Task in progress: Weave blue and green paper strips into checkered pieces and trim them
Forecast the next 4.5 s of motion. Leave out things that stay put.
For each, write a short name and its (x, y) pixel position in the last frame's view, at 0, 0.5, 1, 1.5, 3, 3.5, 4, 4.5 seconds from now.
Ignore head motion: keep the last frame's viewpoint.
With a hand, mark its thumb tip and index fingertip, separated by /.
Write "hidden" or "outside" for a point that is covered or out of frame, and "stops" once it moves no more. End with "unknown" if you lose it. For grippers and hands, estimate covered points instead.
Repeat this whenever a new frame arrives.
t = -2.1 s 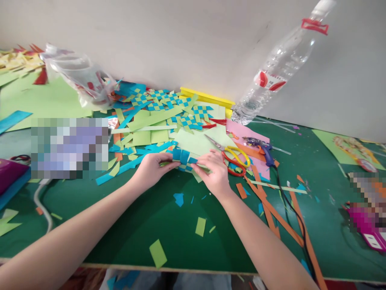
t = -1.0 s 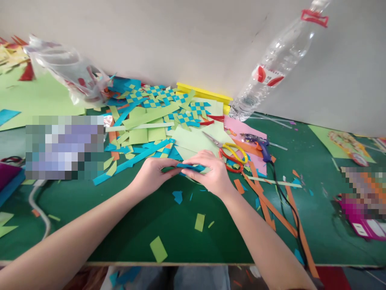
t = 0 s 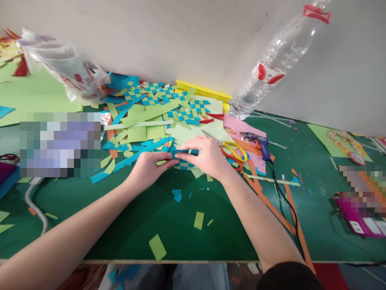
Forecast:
right hand: (175, 156)/(175, 155) (178, 155)/(177, 152) (177, 158)/(175, 150) (177, 158)/(177, 155) (182, 156)/(181, 153) (185, 159)/(183, 157) (181, 164)/(175, 151) (178, 161)/(176, 156)

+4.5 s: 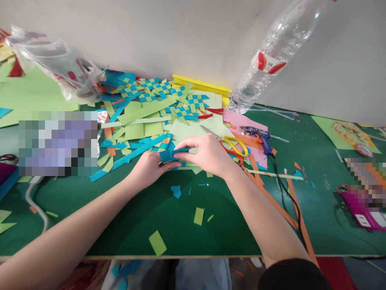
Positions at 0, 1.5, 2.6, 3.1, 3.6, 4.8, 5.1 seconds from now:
left hand: (180, 163)/(172, 165) (171, 154)/(172, 150) (174, 158)/(174, 160) (176, 160)/(172, 163) (181, 164)/(176, 162) (181, 162)/(174, 163) (179, 158)/(175, 154)
right hand: (175, 157)/(173, 152) (174, 159)/(170, 152) (174, 154)/(175, 152) (174, 154)/(175, 152) (172, 155)/(171, 150) (173, 152)/(176, 138) (180, 149)/(181, 148)

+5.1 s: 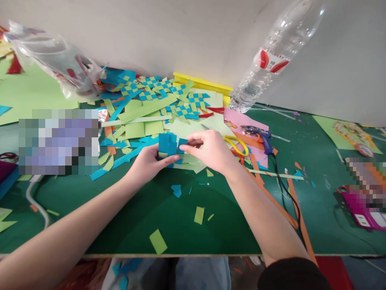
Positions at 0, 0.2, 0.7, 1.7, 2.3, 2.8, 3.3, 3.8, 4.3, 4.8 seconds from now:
blue and green woven paper piece: (176, 152) (176, 152) (176, 153) (173, 150) (175, 152) (181, 159) stops
left hand: (180, 157)/(176, 154) (178, 155)/(176, 154) (177, 156)/(175, 154) (174, 150)/(171, 154) (180, 160)/(177, 156) (170, 148)/(161, 126) (177, 178)/(174, 160) (177, 174)/(176, 163) (175, 175)/(172, 158) (174, 172)/(172, 161)
right hand: (181, 148)/(181, 148) (182, 147)/(182, 148) (178, 148)/(181, 147) (190, 160)/(198, 167) (192, 162)/(198, 169) (195, 162)/(203, 171) (189, 176)/(186, 160) (190, 174)/(189, 160) stops

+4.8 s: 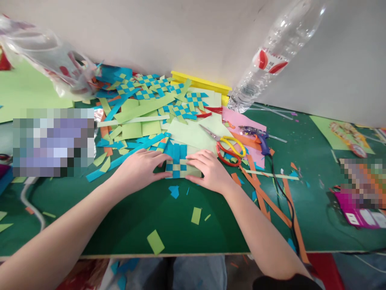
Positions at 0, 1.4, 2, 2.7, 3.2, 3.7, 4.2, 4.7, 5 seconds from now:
left hand: (171, 173)/(170, 161) (175, 178)/(175, 158) (169, 175)/(173, 171) (171, 175)/(173, 175) (173, 175)/(170, 176) (174, 175)/(172, 156) (174, 174)/(168, 157) (173, 173)/(168, 159) (173, 173)/(172, 165)
right hand: (186, 177)/(186, 164) (185, 178)/(182, 163) (186, 178)/(182, 169) (186, 178)/(180, 175) (183, 184)/(178, 177) stops

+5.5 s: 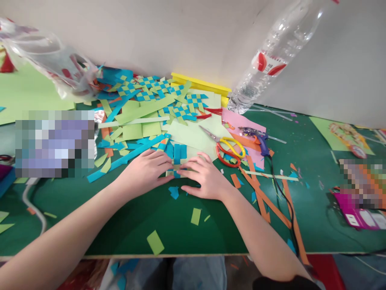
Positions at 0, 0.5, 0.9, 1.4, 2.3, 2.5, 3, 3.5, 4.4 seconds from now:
red and yellow handled scissors: (224, 146) (224, 146) (224, 146) (222, 145) (220, 136) (218, 135) (203, 128) (197, 124) (197, 124)
left hand: (173, 174)/(172, 169) (173, 176)/(171, 170) (174, 175)/(171, 173) (175, 176)/(168, 168) (169, 179)/(167, 167) (168, 177)/(168, 166) (166, 178)/(169, 167) (178, 183)/(177, 174) (188, 191)/(187, 184)
right hand: (182, 187)/(177, 173) (183, 186)/(180, 178) (182, 188)/(180, 181) (229, 151)/(234, 148) (223, 145)/(228, 142) (222, 144)/(227, 141) (207, 134)/(212, 131) (220, 121)/(220, 117) (263, 143)/(262, 141)

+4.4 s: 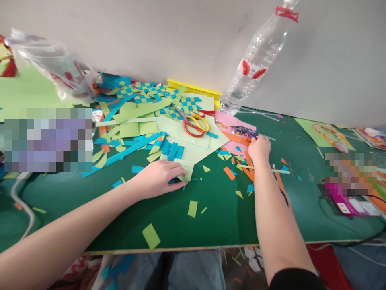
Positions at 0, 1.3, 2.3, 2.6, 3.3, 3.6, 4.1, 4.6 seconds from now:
purple hot glue gun: (246, 132) (258, 121) (208, 146) (202, 150) (199, 152) stops
left hand: (184, 183)/(183, 177) (180, 173)/(189, 162) (166, 170)/(168, 171) stops
right hand: (254, 139)/(254, 138) (266, 131)/(269, 128) (216, 159)/(219, 144) (211, 162)/(212, 147) (212, 164)/(210, 148) stops

